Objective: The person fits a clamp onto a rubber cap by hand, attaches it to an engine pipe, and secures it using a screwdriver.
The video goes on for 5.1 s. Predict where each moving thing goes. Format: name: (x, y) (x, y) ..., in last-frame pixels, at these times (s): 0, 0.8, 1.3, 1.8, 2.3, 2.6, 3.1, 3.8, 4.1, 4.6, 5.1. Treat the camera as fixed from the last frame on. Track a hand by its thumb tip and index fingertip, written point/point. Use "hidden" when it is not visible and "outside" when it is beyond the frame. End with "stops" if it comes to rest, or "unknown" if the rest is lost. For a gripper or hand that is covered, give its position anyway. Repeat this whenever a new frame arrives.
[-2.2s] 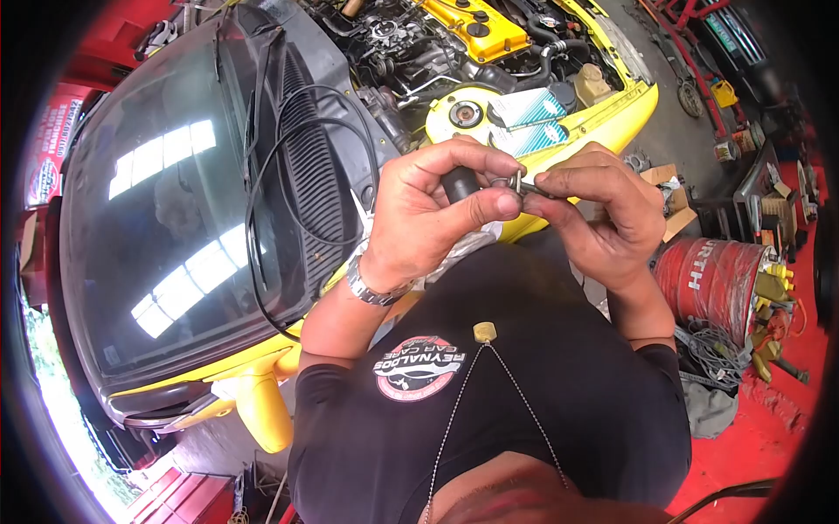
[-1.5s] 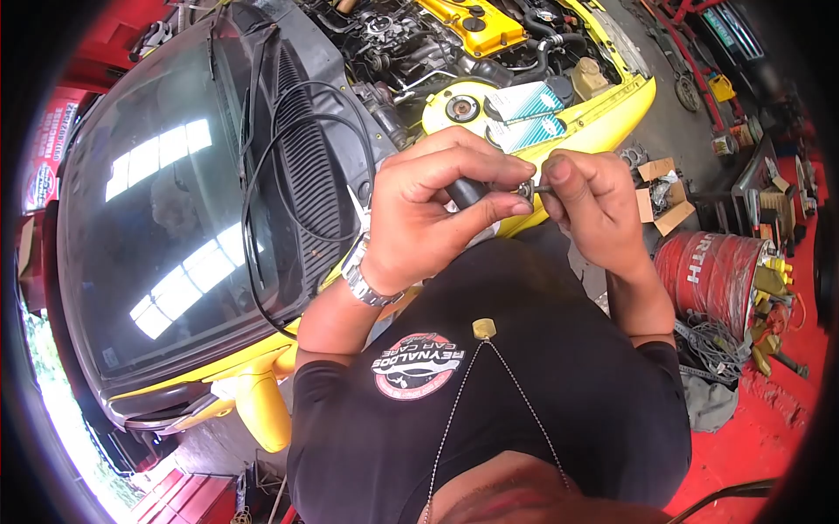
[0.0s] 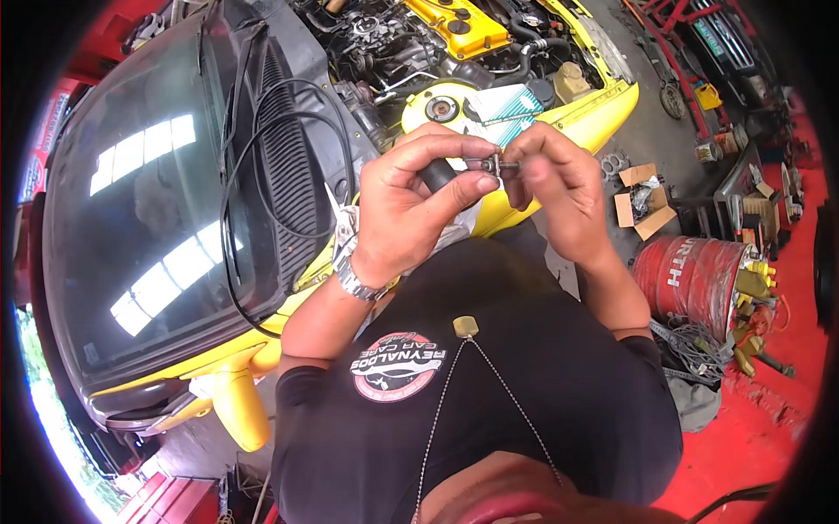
black rubber cap: (438, 174) (439, 182) (435, 185) (433, 182) (427, 177) (424, 179) (423, 177) (447, 149) (464, 158) (475, 177) (469, 190)
metal wire hose clamp: (494, 166) (488, 164) (483, 163) (481, 162) (480, 155) (478, 156) (481, 159) (486, 135) (485, 148) (490, 156) (485, 179)
left hand: (489, 182)/(488, 150) (489, 183)/(483, 148) (486, 183)/(475, 150) (487, 184)/(479, 147) (478, 174)/(474, 143) (475, 173)/(469, 141) (475, 172)/(469, 143) (449, 152)/(456, 110) (475, 179)/(461, 111) (478, 214)/(474, 144) (464, 210)/(473, 164)
right hand: (533, 143)/(515, 180) (514, 157)/(507, 191) (507, 156)/(506, 179) (515, 139)/(508, 186) (505, 162)/(503, 163) (505, 154)/(501, 150) (500, 160)/(500, 135) (498, 149)/(505, 121) (501, 157)/(505, 134) (499, 173)/(509, 141) (493, 195)/(511, 170)

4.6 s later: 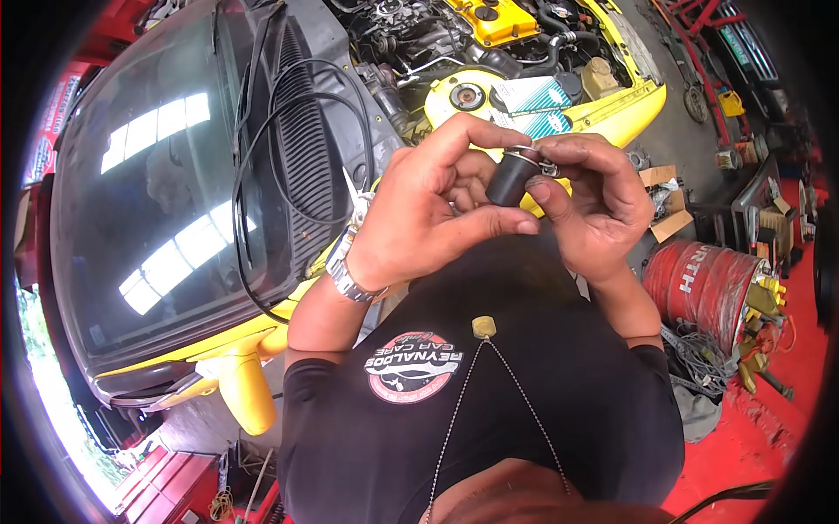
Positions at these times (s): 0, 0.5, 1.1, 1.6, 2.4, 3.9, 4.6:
black rubber cap: (511, 179) (507, 195) (502, 198) (507, 190) (468, 172) (450, 214) (458, 199)
metal wire hose clamp: (531, 159) (525, 184) (528, 197) (520, 187) (494, 170) (462, 204) (466, 189)
left hand: (510, 218)/(512, 143) (500, 216)/(512, 166) (509, 205)/(514, 159) (481, 149)/(489, 145) (485, 180)/(492, 136) (389, 167)/(445, 163) (404, 135)/(436, 144)
right hand: (538, 177)/(553, 145) (533, 203)/(556, 178) (526, 215)/(551, 203) (517, 201)/(538, 180) (506, 188)/(513, 174) (479, 218)/(482, 198) (483, 197)/(477, 169)

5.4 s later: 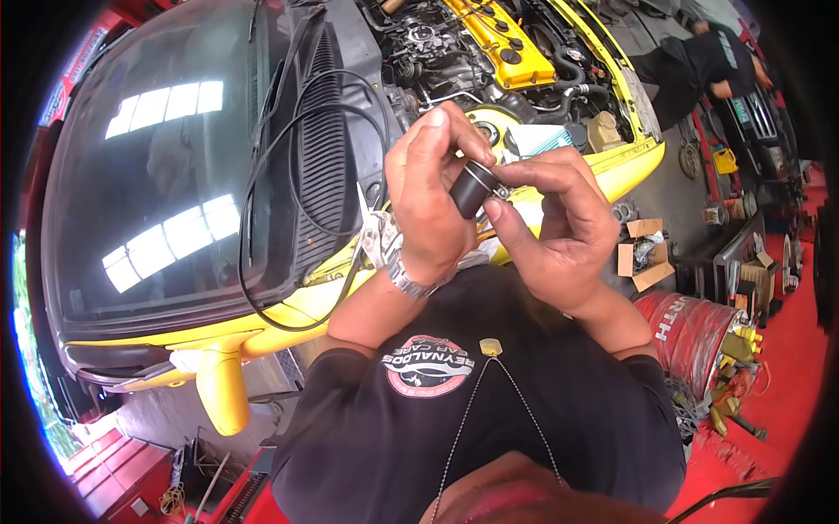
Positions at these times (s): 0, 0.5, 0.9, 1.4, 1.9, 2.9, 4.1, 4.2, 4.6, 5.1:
black rubber cap: (471, 190) (461, 180) (453, 177) (462, 173) (467, 181) (457, 196) (433, 218) (427, 203) (427, 197) (443, 204)
metal wire hose clamp: (486, 179) (470, 175) (458, 173) (464, 163) (468, 183) (459, 191) (444, 210) (443, 195) (439, 189) (454, 198)
left hand: (427, 111)/(473, 154) (432, 96)/(467, 143) (427, 101)/(460, 135) (444, 161)/(466, 141) (455, 183)/(480, 165) (448, 179)/(454, 166) (407, 189)/(422, 179) (391, 174)/(411, 161) (362, 148)/(427, 155) (383, 141)/(432, 161)
right hand: (499, 200)/(510, 167) (476, 188)/(489, 163) (464, 188)/(476, 163) (469, 179)/(478, 158) (476, 196)/(484, 174) (463, 208)/(471, 185) (456, 227)/(464, 202) (451, 223)/(465, 193) (446, 204)/(456, 175) (455, 219)/(469, 190)

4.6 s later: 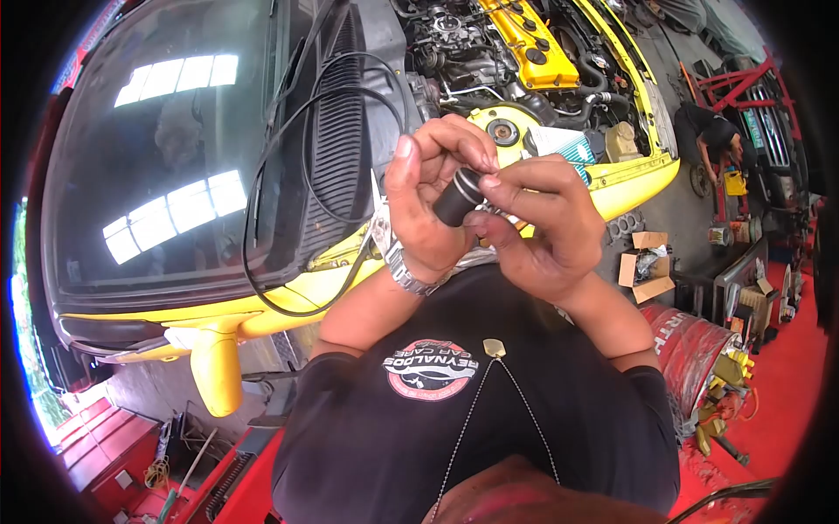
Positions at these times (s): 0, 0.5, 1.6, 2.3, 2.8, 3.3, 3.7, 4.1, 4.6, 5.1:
black rubber cap: (459, 198) (482, 212) (465, 168) (437, 207) (428, 216) (430, 202) (428, 211) (474, 160) (495, 139) (514, 146)
metal wire hose clamp: (472, 191) (491, 205) (473, 155) (446, 183) (427, 195) (428, 185) (427, 195) (476, 144) (499, 138) (524, 140)
left hand: (395, 140)/(462, 154) (427, 136)/(471, 162) (395, 106)/(455, 124) (395, 296)/(427, 161) (259, 285)/(419, 180) (253, 266)/(402, 166) (256, 276)/(406, 176) (377, 103)/(431, 111) (462, 129)/(489, 114) (477, 137)/(498, 114)
right hand: (476, 207)/(494, 180) (484, 224)/(509, 199) (490, 177)/(506, 148) (449, 235)/(479, 174) (436, 243)/(462, 177) (441, 229)/(466, 163) (439, 234)/(469, 172) (459, 188)/(506, 119) (491, 176)/(532, 139) (514, 170)/(561, 127)

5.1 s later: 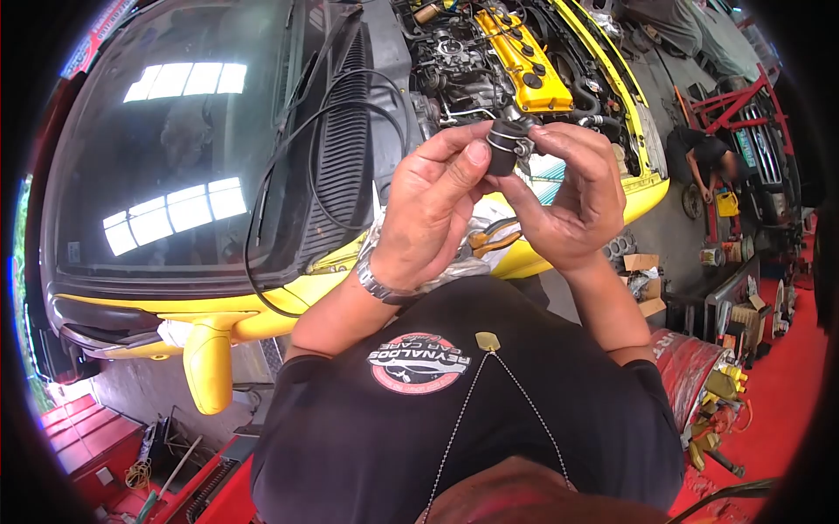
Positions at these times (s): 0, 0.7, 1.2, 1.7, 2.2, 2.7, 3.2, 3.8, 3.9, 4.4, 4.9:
black rubber cap: (503, 148) (486, 152) (471, 176) (489, 173) (504, 159) (507, 171) (509, 176) (518, 173) (521, 171) (521, 182) (512, 160)
metal wire hose clamp: (511, 143) (484, 149) (468, 176) (488, 174) (502, 159) (506, 174) (511, 181) (520, 175) (523, 172) (527, 185) (513, 167)
left hand: (472, 139)/(491, 122) (450, 134)/(487, 123) (439, 160)/(475, 152) (462, 167)/(484, 159) (506, 200)/(475, 143) (513, 207)/(477, 150) (519, 209)/(481, 160) (524, 205)/(494, 144) (527, 199)/(496, 136) (529, 202)/(501, 159) (511, 182)/(491, 129)
right hand: (503, 169)/(541, 130) (491, 173)/(514, 144) (476, 197)/(497, 168) (484, 193)/(520, 157) (503, 183)/(530, 154) (507, 195)/(539, 168) (511, 195)/(544, 171) (518, 192)/(551, 157) (519, 190)/(552, 155) (518, 203)/(556, 169) (522, 191)/(550, 147)

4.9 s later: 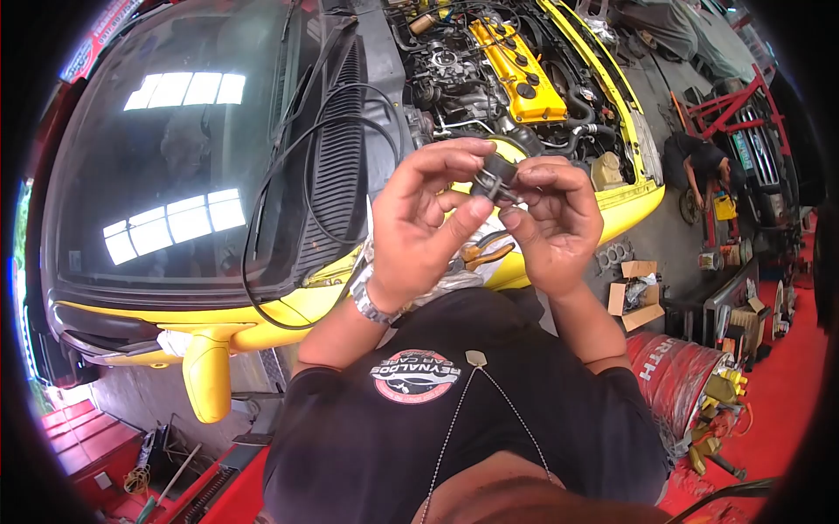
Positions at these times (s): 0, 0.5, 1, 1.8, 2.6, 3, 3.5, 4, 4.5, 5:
black rubber cap: (493, 181) (468, 180) (507, 191) (629, 199) (592, 140) hidden hidden hidden hidden hidden
metal wire hose clamp: (494, 187) (452, 178) (503, 190) (633, 197) (591, 140) hidden hidden hidden hidden hidden
left hand: (491, 203)/(472, 150) (437, 178)/(461, 156) (497, 202)/(494, 173) (623, 208)/(623, 187) (586, 144)/(574, 133) (456, 110)/(448, 104) (451, 114)/(436, 117) (432, 123)/(429, 127) (429, 113)/(421, 117) (441, 106)/(434, 111)
right hand: (503, 211)/(531, 166) (539, 209)/(537, 191) (520, 208)/(531, 172) (634, 196)/(643, 183) (607, 134)/(596, 119) (572, 121)/(563, 118) (561, 127)/(552, 128) (557, 136)/(549, 137) (462, 111)/(457, 111) (438, 130)/(436, 138)

